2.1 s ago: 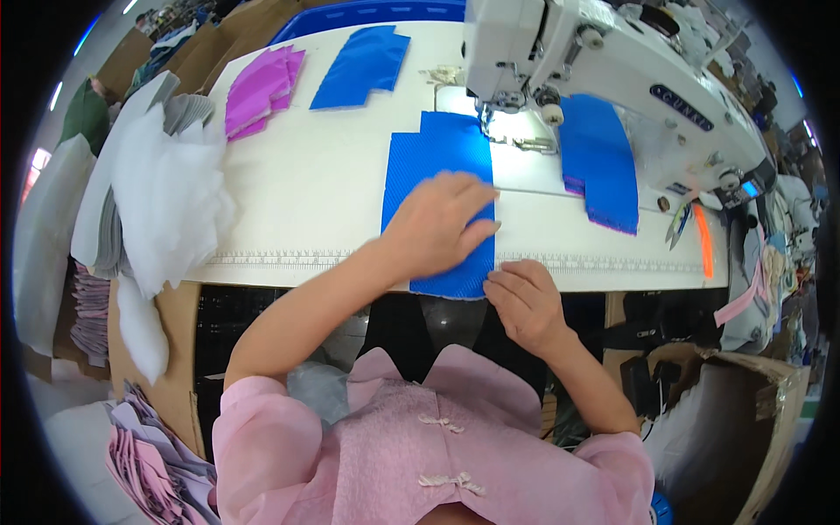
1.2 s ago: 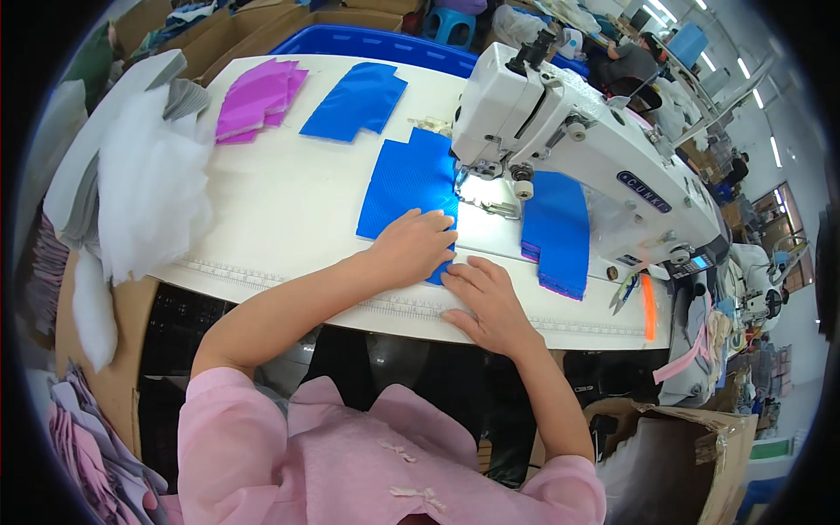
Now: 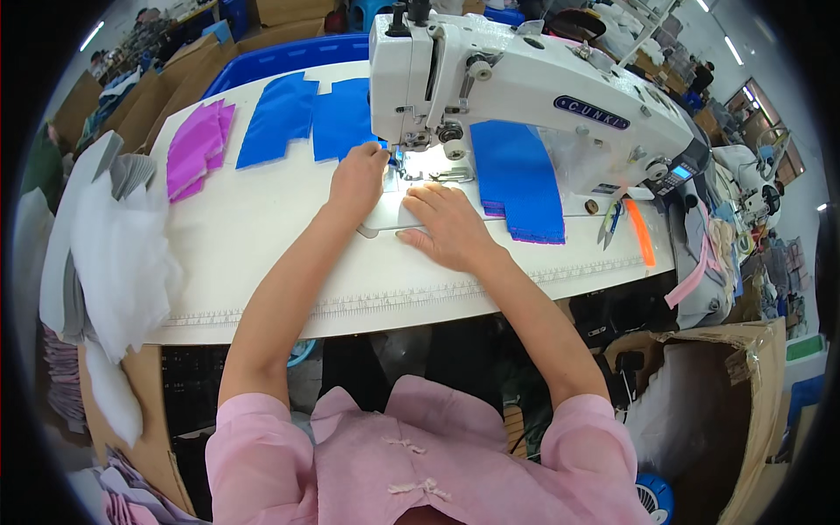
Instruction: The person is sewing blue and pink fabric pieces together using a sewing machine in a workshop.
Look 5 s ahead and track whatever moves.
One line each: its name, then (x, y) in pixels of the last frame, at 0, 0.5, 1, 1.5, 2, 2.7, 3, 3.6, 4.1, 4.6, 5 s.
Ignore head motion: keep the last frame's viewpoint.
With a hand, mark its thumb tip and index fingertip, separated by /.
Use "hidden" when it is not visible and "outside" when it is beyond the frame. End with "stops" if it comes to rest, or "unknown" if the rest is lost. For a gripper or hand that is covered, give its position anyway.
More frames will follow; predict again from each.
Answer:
blue fabric panel with white backing: (348, 122) (331, 202) (320, 241) (363, 280) (356, 279) (349, 279) (345, 278) (344, 278) (380, 266) (395, 259) (363, 261)
left hand: (379, 165)/(384, 157) (318, 270)/(327, 263) (304, 293)/(288, 268) (386, 253)/(372, 204) (383, 258)/(374, 202) (373, 272)/(373, 216) (368, 273)/(369, 218) (381, 279)/(375, 219) (415, 259)/(416, 213) (426, 240)/(419, 209) (395, 241)/(396, 206)
right hand: (401, 233)/(409, 198) (366, 234)/(348, 215) (387, 242)/(376, 230) (394, 393)/(380, 375) (416, 268)/(402, 236) (399, 278)/(389, 234) unknown

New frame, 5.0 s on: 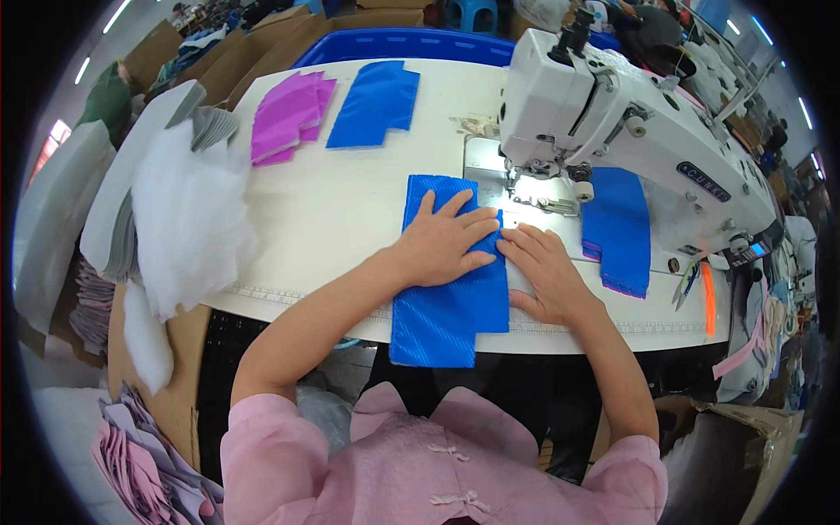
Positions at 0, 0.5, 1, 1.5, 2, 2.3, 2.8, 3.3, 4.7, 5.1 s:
blue fabric panel with white backing: (449, 272) (450, 247) (448, 244) (457, 234) (453, 230) (453, 229) (452, 229) (453, 230) (475, 145) (482, 142)
left hand: (486, 258)/(492, 222) (499, 237)/(501, 202) (495, 235)/(500, 200) (487, 263)/(491, 235) (473, 297)/(492, 275) (471, 294)/(491, 275) (470, 308)/(490, 285) (475, 315)/(489, 285) (490, 173)/(489, 156) (464, 132)/(459, 113)
right hand: (505, 296)/(503, 245) (502, 275)/(507, 222) (503, 269)/(507, 220) (516, 269)/(516, 226) (505, 330)/(511, 286) (505, 331)/(507, 287) (505, 335)/(508, 289) (505, 338)/(505, 286) (524, 246)/(526, 211) (537, 239)/(536, 211)

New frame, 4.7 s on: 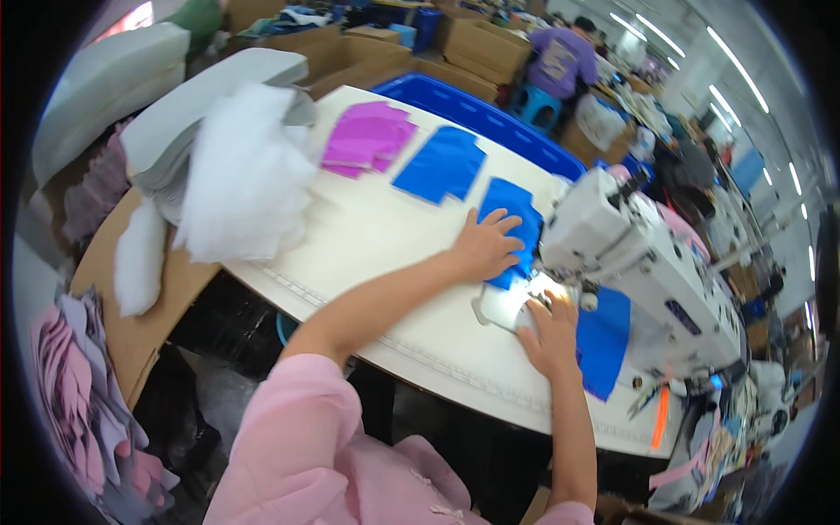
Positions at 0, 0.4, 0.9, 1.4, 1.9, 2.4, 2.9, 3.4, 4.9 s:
blue fabric panel with white backing: (507, 234) (512, 233) (490, 170) (434, 168) stops
blue fabric panel: (602, 340) (602, 340) (602, 340) (602, 340) (602, 340) (602, 340) (598, 333) (597, 329) (443, 348)
white batting sheet: (245, 171) (245, 171) (245, 171) (250, 171) (239, 149) (269, 138) (410, 309) (421, 337) hidden
left hand: (511, 261)/(516, 247) (501, 219)/(504, 201) (482, 169)/(486, 153) (227, 162)/(232, 138) (208, 121)/(210, 107) (280, 149)/(297, 126) (445, 316)/(455, 298) (454, 327)/(463, 301) (456, 315)/(470, 298)
right hand: (518, 331)/(529, 303) (529, 328)/(537, 305) (531, 326)/(538, 303) (517, 324)/(520, 304) (255, 250)/(242, 185) (326, 299)/(323, 286) (590, 347)/(604, 329) (609, 335)/(610, 335) (457, 385)/(459, 367)

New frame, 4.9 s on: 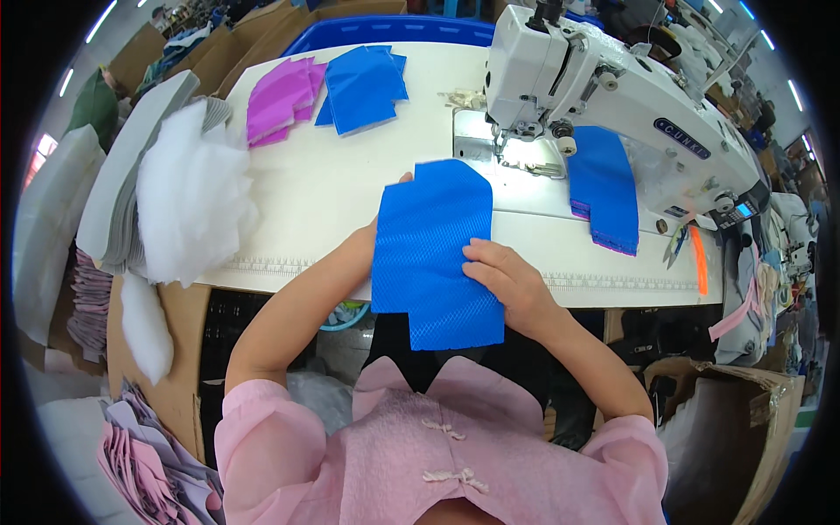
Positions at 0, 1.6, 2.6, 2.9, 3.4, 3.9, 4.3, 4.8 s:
blue fabric panel: (437, 255) (437, 242) (439, 246) (456, 244) (457, 244) (458, 235) (449, 229) (449, 232)
left hand: (449, 217)/(460, 196) (455, 161)/(455, 158) (467, 173)/(468, 160) (492, 178)/(492, 162) (492, 176)/(491, 160) (486, 172)/(488, 154) (479, 163)/(481, 145) (478, 162)/(479, 142)
right hand: (476, 289)/(469, 270) (469, 304)/(462, 277) (472, 243)/(478, 197) (495, 241)/(499, 198) (497, 235)/(501, 193) (498, 221)/(498, 188) (492, 211)/(490, 181) (488, 209)/(487, 180)

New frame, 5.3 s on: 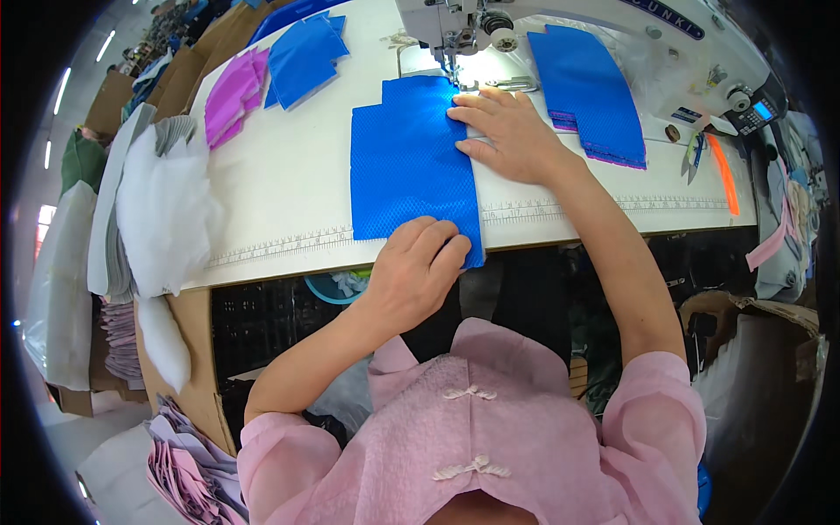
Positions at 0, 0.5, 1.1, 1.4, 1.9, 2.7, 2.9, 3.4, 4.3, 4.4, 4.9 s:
blue fabric panel: (415, 171) (410, 172) (416, 170) (422, 180) (429, 164) (407, 95) (403, 80) (399, 49) (357, 144) (359, 151) (372, 144)
left hand: (454, 268)/(465, 241) (449, 262)/(461, 248) (463, 278)/(471, 256) (478, 161)/(460, 119) (486, 147)/(463, 111) (461, 161)/(461, 144) (455, 147)/(456, 131) (440, 105)/(448, 98) (329, 218)/(338, 211) (329, 204)/(329, 206) (357, 184)/(324, 192)
right hand: (461, 143)/(454, 111) (487, 195)/(465, 156) (503, 287)/(482, 245) (503, 298)/(482, 251) (510, 293)/(493, 233) (485, 198)/(474, 146) (477, 172)/(468, 123) (472, 142)/(467, 97) (448, 117)/(439, 109) (447, 133)/(438, 122) (439, 158)/(434, 152)

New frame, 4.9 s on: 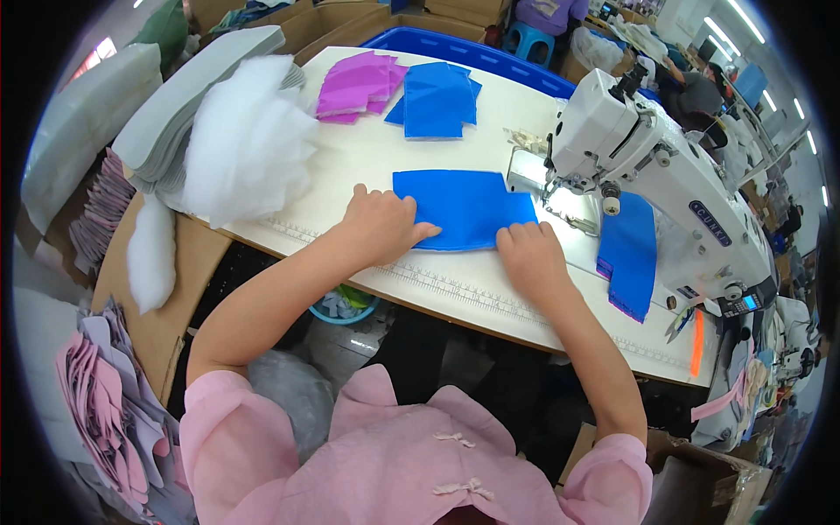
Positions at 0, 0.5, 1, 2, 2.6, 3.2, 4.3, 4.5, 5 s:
blue fabric panel: (462, 210) (460, 265) (460, 266) (451, 267) (451, 266) (461, 266) (488, 240) (486, 240) (493, 230)
white batting sheet: hidden hidden (512, 301) (507, 274) (507, 272) (515, 282) hidden hidden hidden
left hand: (434, 235)/(399, 223) (498, 249)/(498, 203) unknown
right hand: (504, 249)/(504, 244) (517, 303)/(524, 270) (511, 276)/(507, 240) (494, 278)/(506, 235) (493, 279)/(506, 231) (512, 273)/(517, 235) (532, 259)/(542, 228) (532, 258)/(541, 227) (544, 244)/(543, 219)

